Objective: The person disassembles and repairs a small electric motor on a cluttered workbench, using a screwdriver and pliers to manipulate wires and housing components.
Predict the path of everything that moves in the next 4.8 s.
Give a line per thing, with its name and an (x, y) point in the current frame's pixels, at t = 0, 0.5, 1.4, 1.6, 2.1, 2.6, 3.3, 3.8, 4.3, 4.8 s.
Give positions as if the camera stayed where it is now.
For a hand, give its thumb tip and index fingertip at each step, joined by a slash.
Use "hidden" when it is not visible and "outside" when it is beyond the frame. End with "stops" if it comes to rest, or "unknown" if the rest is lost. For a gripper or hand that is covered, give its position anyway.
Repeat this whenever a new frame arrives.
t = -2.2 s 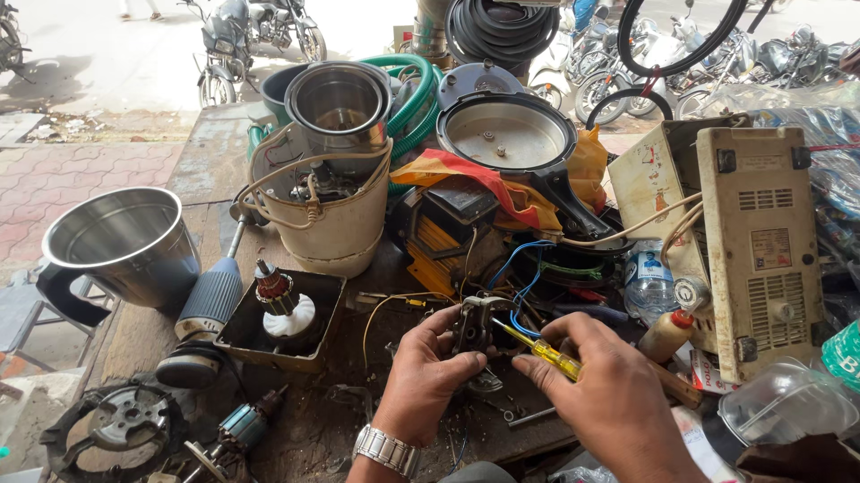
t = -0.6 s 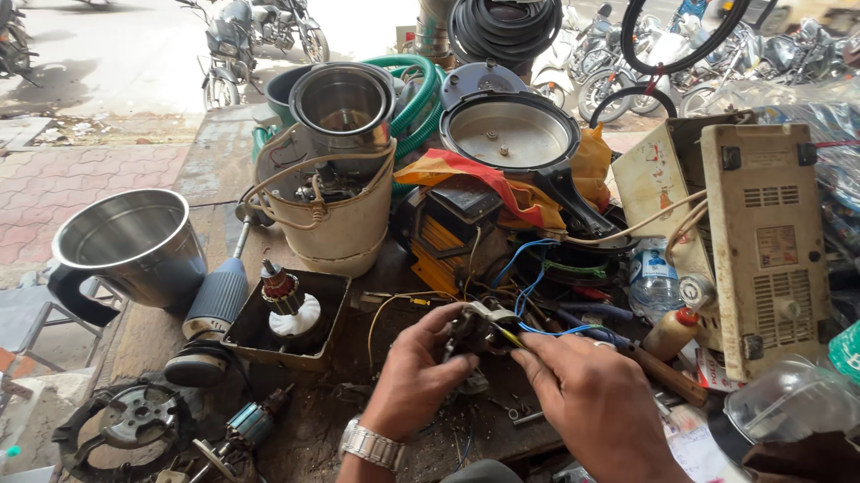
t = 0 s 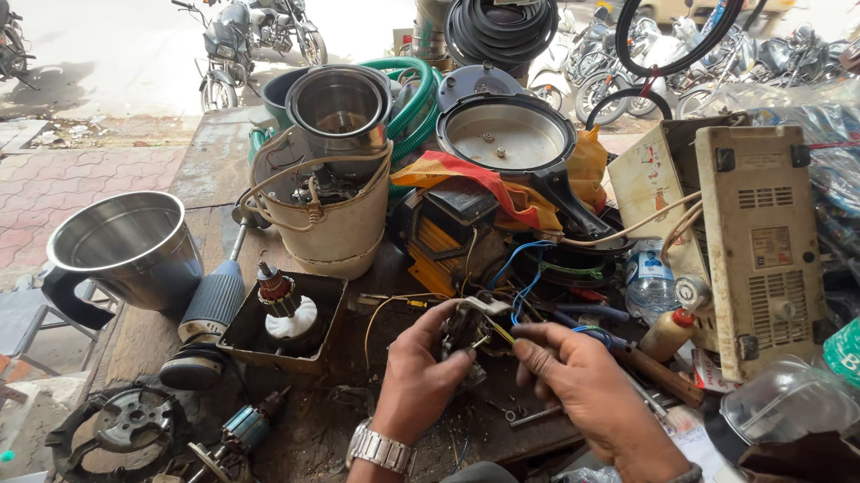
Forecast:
metal motor bracket with wires: (470, 327) (445, 304) (445, 302) (442, 303) (456, 311) (484, 326) (487, 321) (485, 311) (492, 320) (473, 310)
yellow screwdriver: (505, 334) (517, 363) (503, 372) (494, 379) (558, 342) (529, 329) (523, 327) (498, 341) (526, 322) (568, 333)
left hand: (470, 351)/(462, 299) (445, 320)/(443, 291) (441, 317)/(444, 291) (439, 319)/(442, 292) (425, 311)/(451, 290) (464, 325)/(477, 304) (469, 326)/(481, 303) (464, 322)/(478, 302) (474, 345)/(483, 303) (455, 332)/(468, 298)
right hand: (519, 346)/(508, 340) (526, 387)/(521, 365) (511, 403)/(507, 376) (503, 410)/(503, 388) (523, 351)/(513, 340) (494, 350)/(489, 340) (483, 349)/(482, 340) (483, 353)/(479, 327) (487, 348)/(505, 345) (554, 351)/(557, 315)

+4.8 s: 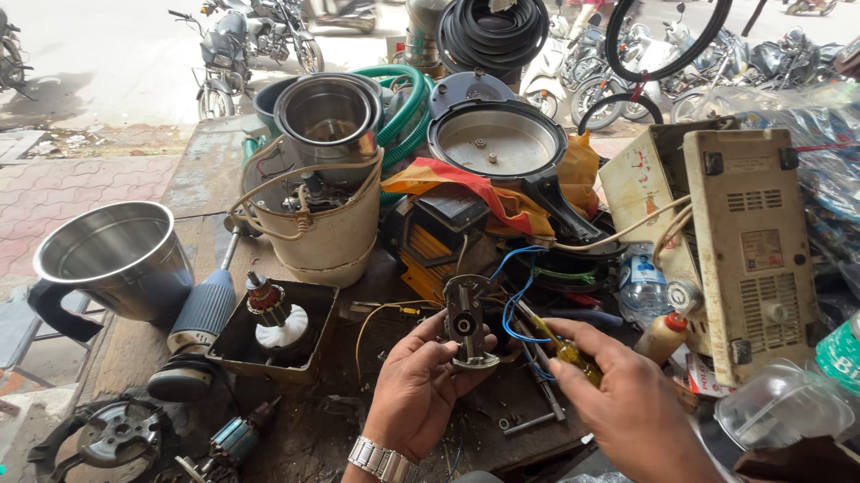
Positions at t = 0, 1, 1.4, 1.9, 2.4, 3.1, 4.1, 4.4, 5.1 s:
metal motor bracket with wires: (466, 322) (497, 340) (497, 338) (491, 336) (486, 337) (470, 325) (477, 328) stops
yellow screwdriver: (562, 345) (507, 340) (504, 345) (514, 331) (511, 335) (533, 359) (491, 363) stops
left hand: (448, 345)/(461, 310) (466, 356)/(483, 321) (474, 358)/(483, 319) (470, 355)/(478, 316) (469, 357)/(478, 316) (454, 340)/(458, 303) (461, 344)/(461, 306) (463, 341)/(459, 301) (462, 338)/(461, 295)
right hand: (548, 363)/(551, 326) (489, 358)/(491, 343) (486, 361)/(496, 339) (482, 354)/(487, 353) (479, 362)/(485, 355) (521, 374)/(530, 333) (508, 376)/(518, 367) (515, 373)/(541, 380) (520, 375)/(540, 387)

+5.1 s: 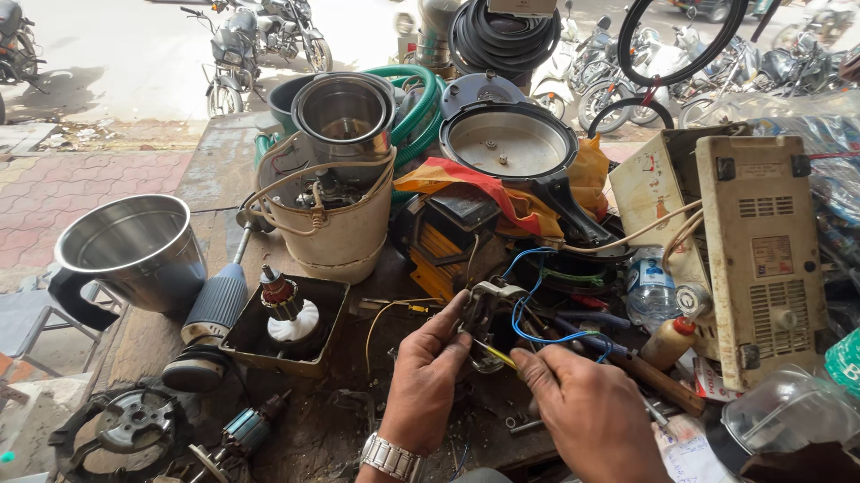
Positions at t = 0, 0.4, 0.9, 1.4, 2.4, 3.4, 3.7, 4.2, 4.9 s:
yellow screwdriver: (503, 357) (498, 358) (517, 364) (526, 364) (508, 368) (490, 352) (501, 355) (514, 371) (489, 354)
left hand: (470, 335)/(469, 293) (462, 335)/(461, 291) (476, 337)/(477, 294) (453, 326)/(458, 293) (453, 328)/(453, 288) (462, 329)/(460, 290) stops
right hand: (526, 373)/(545, 385) (515, 366)/(526, 387) (492, 375)/(517, 357) (506, 371)/(525, 339) (485, 363)/(513, 353) (498, 360)/(508, 362) (521, 361)/(526, 384) (496, 372)/(517, 348) (502, 366)/(520, 358)

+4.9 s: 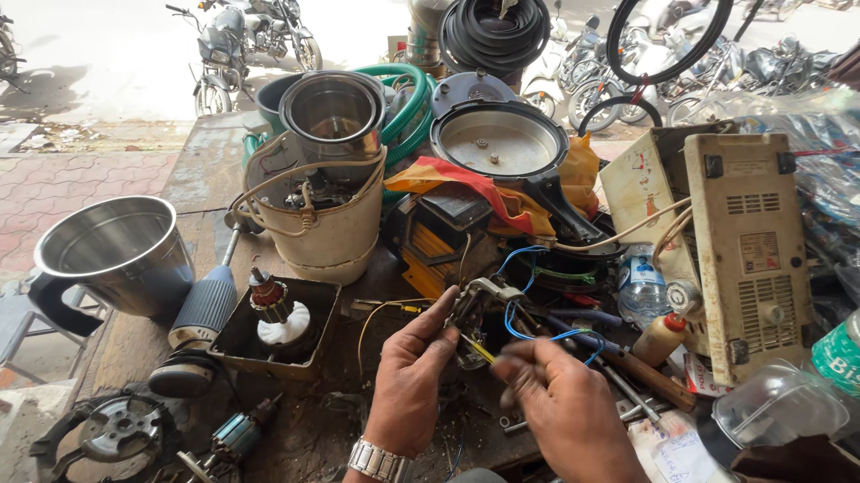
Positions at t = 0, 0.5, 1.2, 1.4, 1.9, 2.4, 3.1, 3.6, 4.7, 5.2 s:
metal motor bracket with wires: (477, 317) (477, 315) (477, 319) (476, 318) (479, 320) (474, 312) (474, 325) (481, 322) (457, 326) (477, 336)
yellow screwdriver: (484, 354) (503, 366) (494, 374) (504, 372) (484, 355) (468, 345) (463, 352) (479, 352) (517, 350) (559, 324)
left hand: (456, 332)/(457, 290) (458, 332)/(458, 291) (456, 333)/(459, 293) (455, 331)/(459, 290) (455, 331)/(460, 293) (452, 325)/(459, 288) (455, 327)/(462, 291) (458, 327)/(466, 296) (432, 312)/(453, 302) (454, 322)/(473, 304)
right hand: (496, 366)/(515, 357) (493, 375)/(513, 354) (504, 357)/(492, 359) (489, 374)/(509, 358) (487, 374)/(499, 349) (481, 384)/(480, 347) (471, 380)/(472, 347) (486, 368)/(476, 353) (516, 374)/(525, 365) (516, 336)/(515, 326)

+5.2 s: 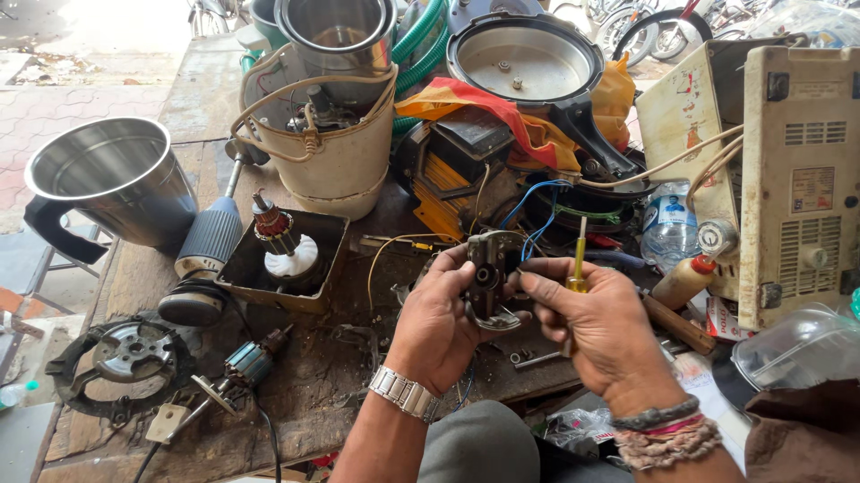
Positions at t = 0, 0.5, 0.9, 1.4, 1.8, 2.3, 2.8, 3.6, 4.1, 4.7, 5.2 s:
metal motor bracket with wires: (489, 279) (507, 277) (505, 275) (505, 275) (506, 276) (500, 276) (496, 285) (462, 255) (457, 257) (470, 265) (478, 273)
yellow screwdriver: (578, 268) (557, 271) (546, 268) (560, 263) (559, 267) (551, 259) (494, 277) (618, 294) (514, 330) (574, 264) (550, 272)
left hand: (465, 264)/(485, 246) (487, 268)/(498, 244) (491, 271)/(497, 239) (489, 272)/(498, 242) (490, 272)/(499, 243) (483, 260)/(492, 248) (479, 267)/(494, 254) (438, 245)/(447, 227) (431, 244)/(442, 228) (442, 249)/(464, 239) (456, 253)/(472, 239)
right hand: (531, 280)/(529, 270) (510, 271)/(514, 261) (504, 269)/(506, 257) (510, 266)/(515, 260) (514, 265)/(517, 263) (498, 266)/(503, 260) (498, 279)/(498, 256) (614, 321)/(628, 314) (526, 355)/(526, 332) (530, 287)/(536, 283) (507, 295)/(504, 288)

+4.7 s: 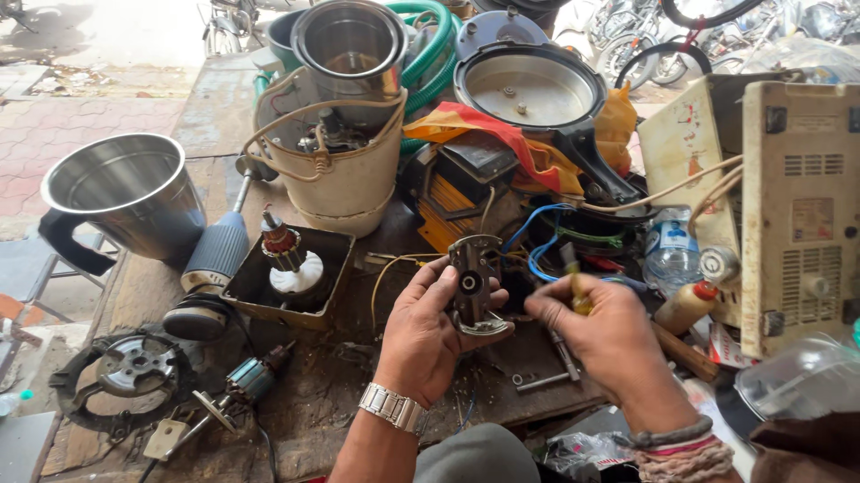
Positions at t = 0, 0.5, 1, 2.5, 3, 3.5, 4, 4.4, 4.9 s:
metal motor bracket with wires: (474, 284) (483, 293) (497, 296) (497, 292) (489, 290) (486, 289) (477, 286) (481, 289) (483, 292)
yellow screwdriver: (576, 284) (553, 293) (542, 291) (529, 295) (512, 299) (525, 298) (558, 310) (543, 330) (539, 331)
left hand: (447, 268)/(469, 259) (461, 273)/(477, 259) (477, 277)/(490, 261) (477, 278)/(488, 264) (470, 278)/(480, 262) (467, 277)/(479, 262) stops
right hand: (533, 307)/(539, 303) (511, 315)/(507, 307) (503, 321)/(501, 309) (506, 318)/(510, 302) (502, 313)/(512, 304) (501, 312)/(516, 301) (549, 323)/(551, 296) (530, 340)/(536, 314) (523, 340)/(530, 314)

